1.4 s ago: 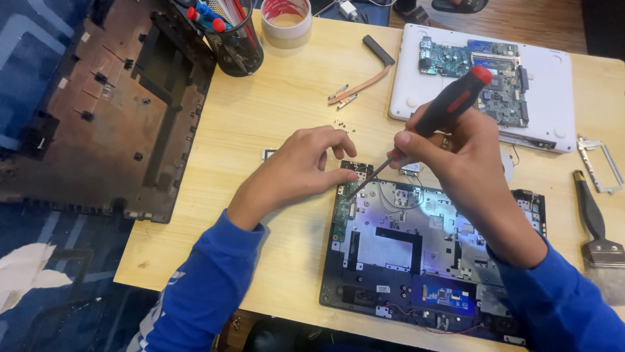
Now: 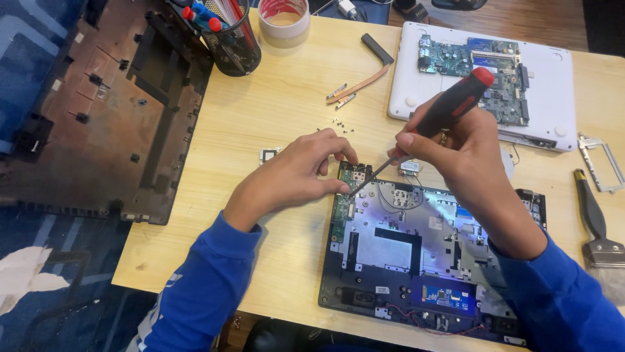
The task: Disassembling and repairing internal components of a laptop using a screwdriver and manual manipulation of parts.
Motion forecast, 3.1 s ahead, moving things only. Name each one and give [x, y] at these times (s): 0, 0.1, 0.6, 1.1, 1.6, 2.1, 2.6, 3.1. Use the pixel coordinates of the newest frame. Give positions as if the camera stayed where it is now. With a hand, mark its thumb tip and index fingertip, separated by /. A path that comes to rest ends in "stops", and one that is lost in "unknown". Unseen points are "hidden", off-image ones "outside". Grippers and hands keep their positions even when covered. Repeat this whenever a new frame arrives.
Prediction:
red and black screwdriver: [432, 122] [432, 122] [431, 124] [405, 156] [372, 144] [393, 166] [382, 147] [385, 153]
left hand: [348, 192]/[352, 168] [348, 192]/[352, 168] [348, 191]/[353, 168] [356, 204]/[364, 167] [365, 190]/[372, 182] [367, 194]/[362, 197] [367, 189]/[365, 188] [364, 191]/[370, 187]
right hand: [395, 137]/[406, 135] [396, 138]/[406, 136] [394, 140]/[406, 136] [361, 177]/[386, 171] [359, 184]/[356, 134] [367, 193]/[351, 135] [367, 188]/[351, 126] [373, 178]/[363, 167]

